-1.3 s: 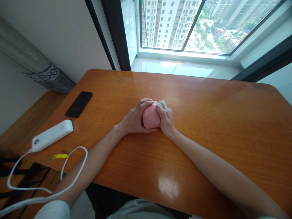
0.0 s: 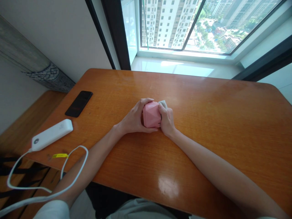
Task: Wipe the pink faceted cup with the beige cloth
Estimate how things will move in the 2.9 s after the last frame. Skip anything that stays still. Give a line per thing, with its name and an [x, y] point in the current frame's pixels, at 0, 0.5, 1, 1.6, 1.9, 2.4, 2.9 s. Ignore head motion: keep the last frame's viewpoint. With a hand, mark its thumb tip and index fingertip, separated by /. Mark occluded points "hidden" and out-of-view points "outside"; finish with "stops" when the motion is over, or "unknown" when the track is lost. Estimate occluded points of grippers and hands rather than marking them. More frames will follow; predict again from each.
left hand: [157, 132]/[153, 101] [156, 125]/[151, 102] [152, 136]/[155, 103] [150, 130]/[153, 106] [151, 131]/[153, 106] [153, 131]/[153, 104] [152, 125]/[150, 100]

